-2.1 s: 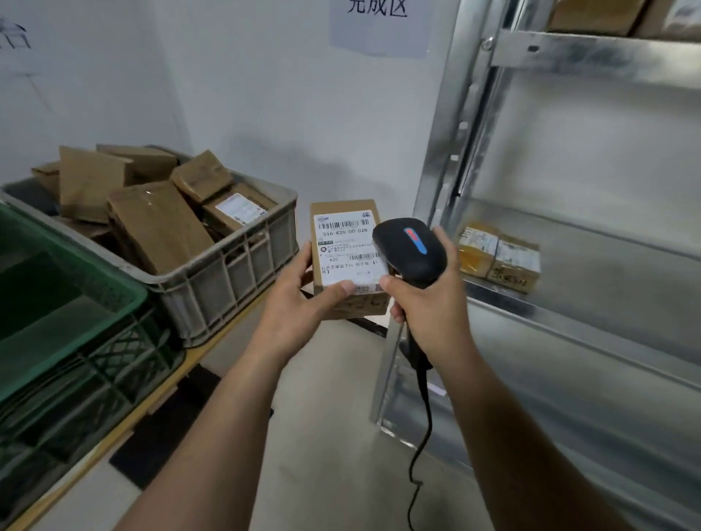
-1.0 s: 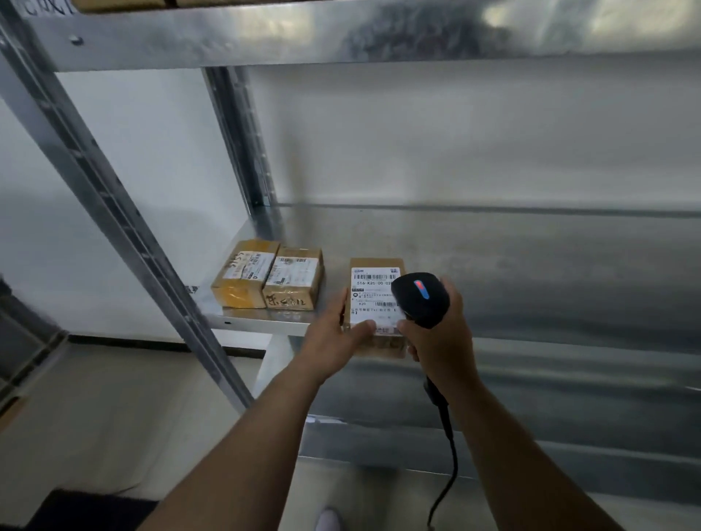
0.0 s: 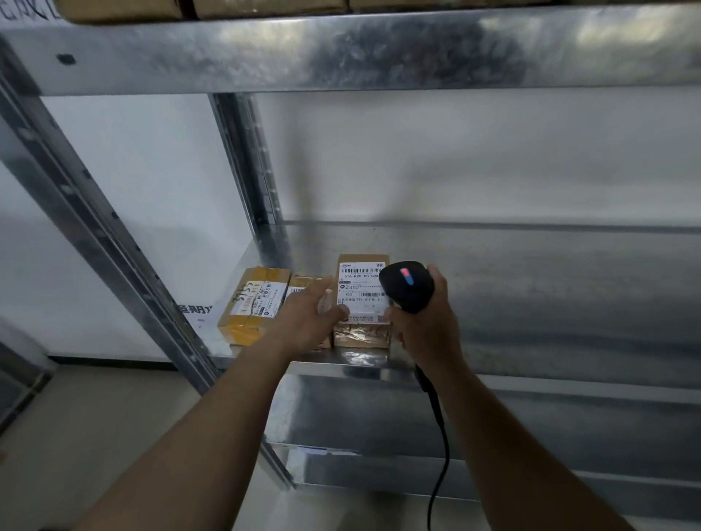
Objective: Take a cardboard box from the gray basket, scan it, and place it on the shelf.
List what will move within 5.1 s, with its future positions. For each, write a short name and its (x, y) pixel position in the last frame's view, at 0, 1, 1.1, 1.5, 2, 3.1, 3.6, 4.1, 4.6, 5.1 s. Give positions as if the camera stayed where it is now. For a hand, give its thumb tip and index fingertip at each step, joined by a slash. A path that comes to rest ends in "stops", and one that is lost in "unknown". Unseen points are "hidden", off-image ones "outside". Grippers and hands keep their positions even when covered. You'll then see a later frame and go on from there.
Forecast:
black handheld barcode scanner: (407, 287) (143, 380) (83, 385) outside outside outside outside outside outside outside
small cardboard box with barcode label: (363, 300) (355, 328) (355, 328) hidden hidden hidden hidden hidden hidden hidden
left hand: (347, 303)/(338, 273) (43, 446)/outside outside outside outside outside outside outside outside outside
right hand: (388, 314)/(421, 265) (121, 435)/(148, 323) (54, 444)/(87, 328) outside outside outside outside outside outside outside

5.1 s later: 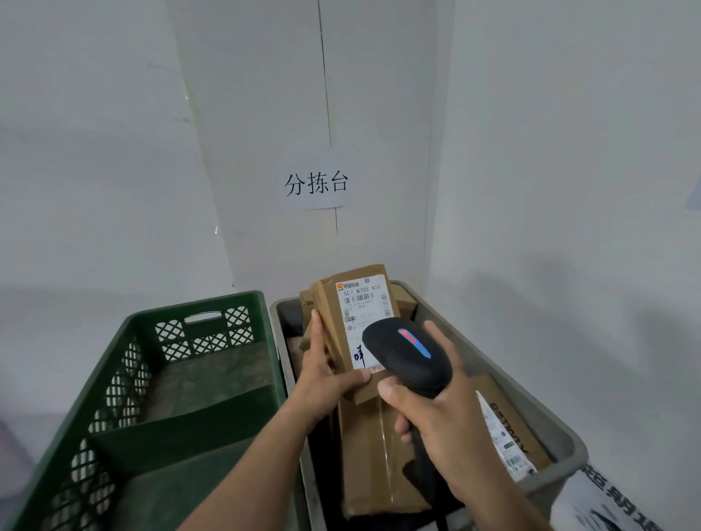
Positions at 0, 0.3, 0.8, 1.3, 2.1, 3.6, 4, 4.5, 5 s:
black handheld barcode scanner: (407, 358) (413, 359) (411, 363) (413, 361) (439, 395) (482, 364) (527, 364) (618, 454) outside
cardboard box marked 3753: (357, 331) (358, 335) (358, 336) (359, 337) (354, 320) (378, 321) (437, 350) (497, 412) outside
left hand: (371, 375)/(313, 306) (366, 378)/(313, 311) (366, 378)/(312, 310) (367, 382)/(312, 312) (326, 335)/(332, 288) (360, 334)/(350, 301) (423, 364)/(399, 334) (525, 512)/(455, 387) unknown
right hand: (382, 389)/(418, 316) (388, 392)/(423, 318) (383, 396)/(417, 322) (386, 396)/(418, 323) (416, 432)/(442, 349) (451, 391)/(497, 322) (489, 388)/(545, 331) (564, 482)/(643, 412) outside

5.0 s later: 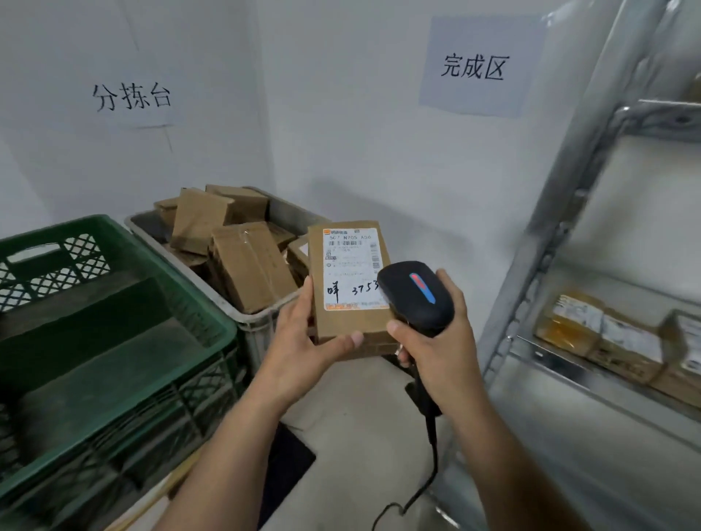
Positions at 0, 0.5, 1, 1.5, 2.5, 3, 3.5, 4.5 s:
black handheld barcode scanner: (416, 298) (626, 407) outside outside outside outside outside (389, 259)
cardboard box marked 3753: (350, 288) (543, 377) outside outside outside outside outside hidden
left hand: (370, 337)/(324, 265) (565, 449)/(518, 341) outside outside outside outside outside (345, 276)/(322, 245)
right hand: (388, 326)/(432, 265) (576, 431)/(664, 366) outside outside outside outside outside (370, 281)/(405, 228)

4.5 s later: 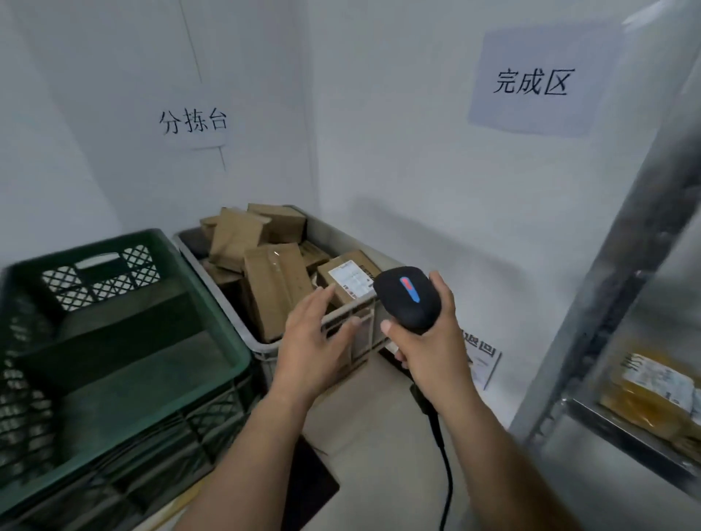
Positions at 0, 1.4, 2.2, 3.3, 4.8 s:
black handheld barcode scanner: (407, 300) (298, 216) (314, 257) (364, 297) (294, 319)
large printed cardboard box marked 7786: (278, 287) (275, 277) (232, 272) (290, 293) (195, 335)
left hand: (355, 317)/(335, 279) (263, 241)/(237, 235) (191, 279)/(177, 262) (253, 277)/(257, 303) (102, 351)/(123, 322)
right hand: (383, 323)/(428, 266) (284, 227)/(305, 202) (287, 278)/(327, 232) (343, 319)/(365, 273) (273, 340)/(307, 293)

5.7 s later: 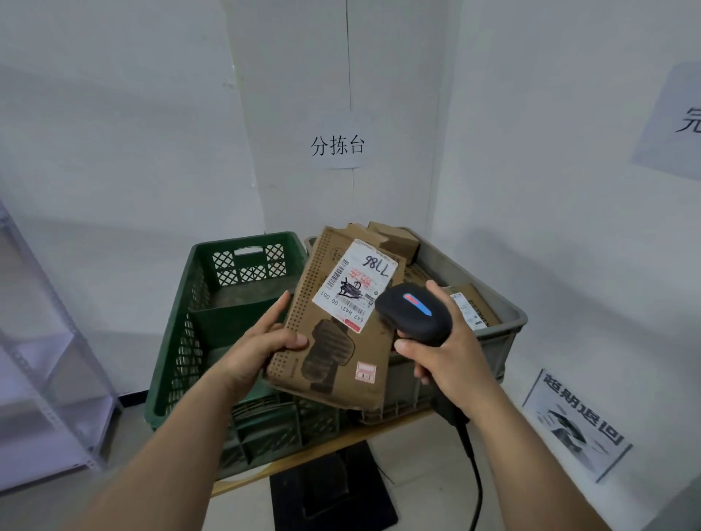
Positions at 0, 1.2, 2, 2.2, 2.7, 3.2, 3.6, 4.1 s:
black handheld barcode scanner: (415, 315) (443, 335) (499, 322) (530, 338) (658, 472) outside hidden hidden
large printed cardboard box marked 7786: (337, 320) (337, 331) (423, 307) (453, 327) (552, 481) hidden hidden hidden
left hand: (308, 346)/(296, 292) (303, 333)/(319, 281) (383, 318)/(374, 303) (396, 332)/(390, 339) (499, 510)/(454, 406) outside unknown
right hand: (393, 344)/(423, 276) (420, 371)/(441, 294) (466, 350)/(497, 299) (499, 366)/(526, 314) (602, 504)/(664, 425) outside unknown

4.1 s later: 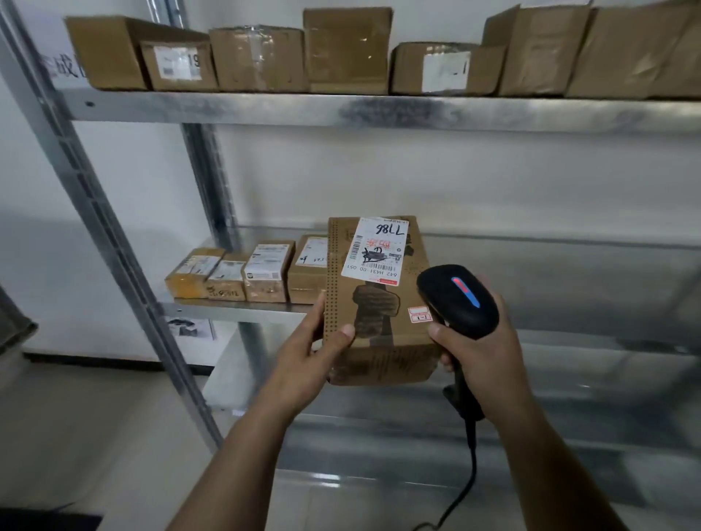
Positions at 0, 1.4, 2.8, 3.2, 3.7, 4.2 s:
black handheld barcode scanner: (458, 302) (413, 247) (221, 285) outside outside outside
large printed cardboard box marked 7786: (379, 300) (372, 247) (360, 254) hidden hidden hidden
left hand: (349, 321)/(329, 282) (352, 252)/(341, 242) (166, 334)/(121, 312) outside outside outside
right hand: (429, 330)/(467, 275) (398, 260)/(416, 241) (201, 317)/(220, 251) outside outside outside

